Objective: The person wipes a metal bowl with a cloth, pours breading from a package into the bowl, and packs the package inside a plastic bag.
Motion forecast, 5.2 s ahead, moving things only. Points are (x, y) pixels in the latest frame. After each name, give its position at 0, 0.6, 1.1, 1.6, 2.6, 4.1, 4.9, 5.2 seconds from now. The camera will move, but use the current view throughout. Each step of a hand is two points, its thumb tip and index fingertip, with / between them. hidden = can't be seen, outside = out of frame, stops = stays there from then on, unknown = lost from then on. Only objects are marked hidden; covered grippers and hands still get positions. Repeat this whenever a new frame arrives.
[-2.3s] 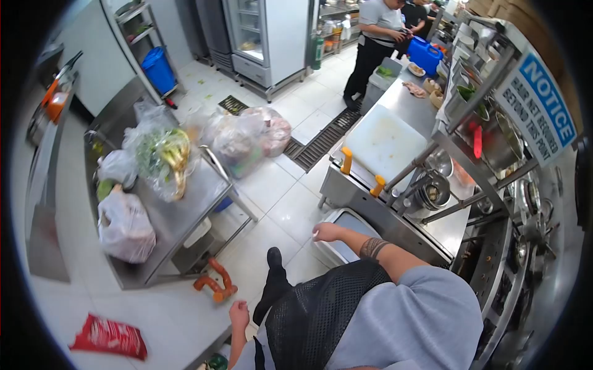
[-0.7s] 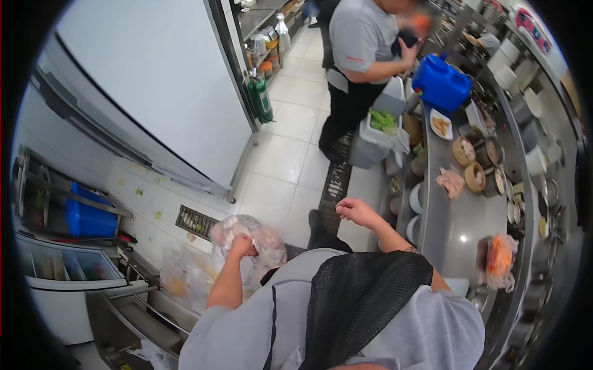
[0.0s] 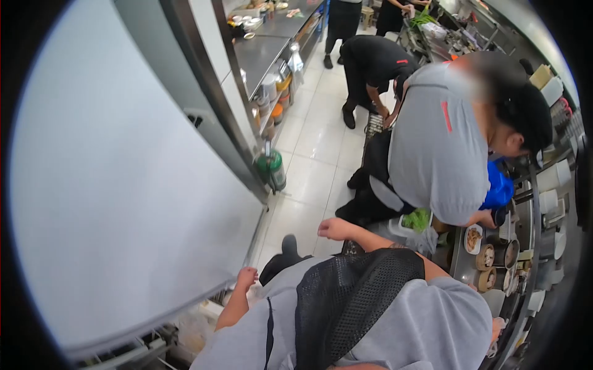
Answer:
left hand: (256, 270)/(257, 271) (295, 134)/(294, 136) (326, 88)/(326, 90) (339, 76)/(337, 78) (374, 75)/(372, 77) (530, 103)/(532, 102) (539, 96)/(542, 91) (547, 106)/(549, 103)
right hand: (319, 231)/(321, 229) (333, 128)/(331, 133) (366, 104)/(363, 107) (400, 82)/(398, 83) (485, 70)/(485, 70) (524, 77)/(526, 81) (533, 68)/(537, 68) (536, 74)/(540, 73)

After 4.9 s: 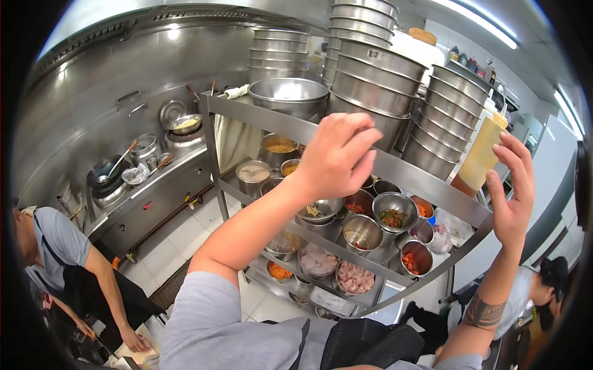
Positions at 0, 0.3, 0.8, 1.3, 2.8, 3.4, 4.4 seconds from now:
left hand: (368, 152)/(378, 134) (310, 118)/(312, 101) (312, 102)/(312, 79) (384, 93)/(400, 54) (333, 42)/(342, 50) (341, 41)/(341, 52) (337, 33)/(349, 47)
right hand: (495, 172)/(498, 148) (474, 158)/(477, 131) (445, 107)/(459, 69) (459, 108)/(468, 82) (413, 64)/(413, 72) (422, 66)/(418, 75) (421, 60)/(415, 78)

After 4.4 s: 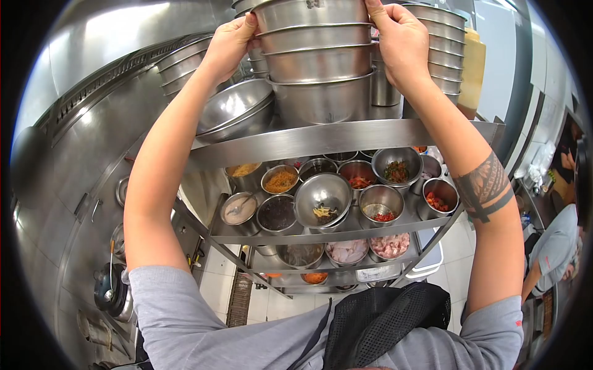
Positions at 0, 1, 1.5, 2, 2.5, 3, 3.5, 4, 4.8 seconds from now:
straight-sided steel container: (181, 54) (181, 54) (181, 54) (181, 54) (181, 54) (181, 54) (179, 58) (172, 47) outside
left hand: (251, 12)/(270, 23) (246, 17)/(262, 25) (241, 4)/(284, 6) (252, 5)/(263, 5) (250, 11)/(266, 1) (164, 56)/(160, 46) (178, 73)/(162, 67) (160, 33)/(145, 36) outside
right hand: outside/(374, 22) outside/(370, 15) (383, 0)/(379, 4) outside/(384, 2) (374, 5)/outside (319, 1)/outside (263, 55)/(253, 16) (321, 86)/(310, 44) (481, 152)/(484, 128)

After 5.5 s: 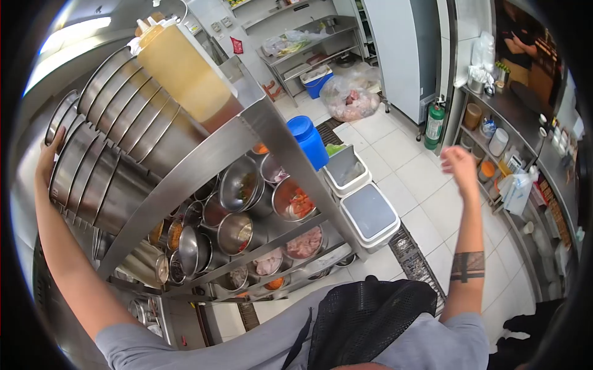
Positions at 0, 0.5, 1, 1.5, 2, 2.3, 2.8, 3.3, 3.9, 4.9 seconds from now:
straight-sided steel container: (63, 113) (62, 116) (58, 124) hidden hidden hidden hidden hidden hidden hidden
left hand: (63, 131)/(55, 134) (61, 139)/(55, 143) (50, 165)/(46, 164) (396, 211)/(385, 182) (402, 172)/(392, 177) (371, 114)/(367, 116) (324, 119)/(321, 123) (306, 114)/(307, 119) (268, 62)/(267, 65) (273, 73)/(272, 76)
right hand: (446, 149)/(443, 155) (406, 263)/(408, 260) (424, 243)/(426, 246) (451, 192)/(454, 196) (446, 139)/(447, 140) (457, 121)/(457, 121) (385, 93)/(389, 96) (324, 59)/(326, 60) (290, 16)/(293, 13) outside

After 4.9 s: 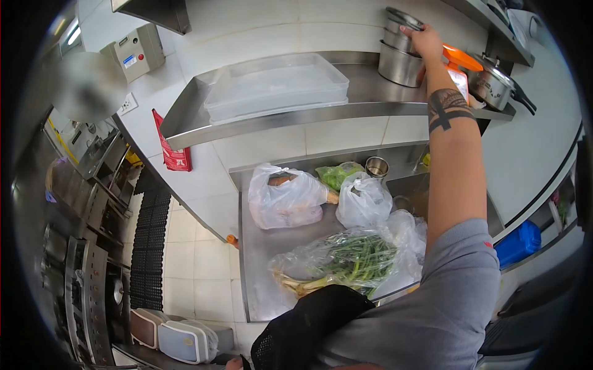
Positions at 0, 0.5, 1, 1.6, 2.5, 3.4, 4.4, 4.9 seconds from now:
nested stack of steel mixing bowls and pot: (402, 31) (417, 27) (297, 255) (206, 268) (405, 26) hidden hidden hidden
small deep steel bowl: hidden hidden (303, 261) (257, 255) (254, 311) (161, 325) (99, 259) (91, 227)
left hand: (247, 354)/(244, 356) (273, 323)/(266, 318) (337, 266)/(246, 214) (276, 262)/(221, 255) (273, 328)/(247, 328) (177, 340)/(164, 341) (93, 270)/(102, 269) (86, 235)/(91, 234)
right hand: (400, 27)/(421, 28) (432, 16)/(444, 19) (334, 249)/(352, 227) (237, 244)/(261, 212) (403, 21)/(425, 18) (161, 58)/(174, 40) (116, 213)/(119, 212) (146, 193)/(150, 191)

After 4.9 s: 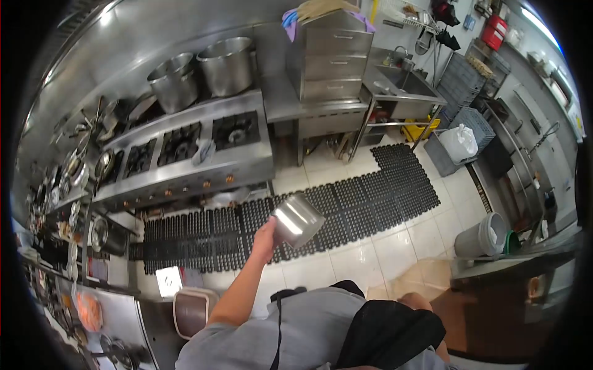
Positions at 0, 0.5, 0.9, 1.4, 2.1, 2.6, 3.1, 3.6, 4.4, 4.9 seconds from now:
small deep steel bowl: (296, 219) (368, 102) (336, 70) (340, 80) (414, 107) (455, 132) (473, 161) (471, 153) (463, 139) (446, 130)
tan cloth: (324, 9) (324, 9) (324, 9) (322, 8) outside (412, 139) (427, 164) (437, 173) (430, 163) (410, 139)
left hand: (270, 216)/(282, 220) (371, 118)/(361, 102) (319, 71)/(326, 68) (337, 89)/(333, 82) (440, 122)/(414, 113) (468, 141)/(454, 141) (486, 173)/(474, 174) (483, 151)/(468, 162) (476, 141)/(464, 151) (473, 133)/(473, 147)
right hand: (397, 303)/(400, 301) (382, 125)/(382, 115) (364, 67)/(355, 56) outside/(348, 2) outside (444, 134)/(445, 137) (460, 160)/(453, 169) (469, 155)/(468, 165) (462, 144)/(459, 155) (442, 138)/(438, 136)

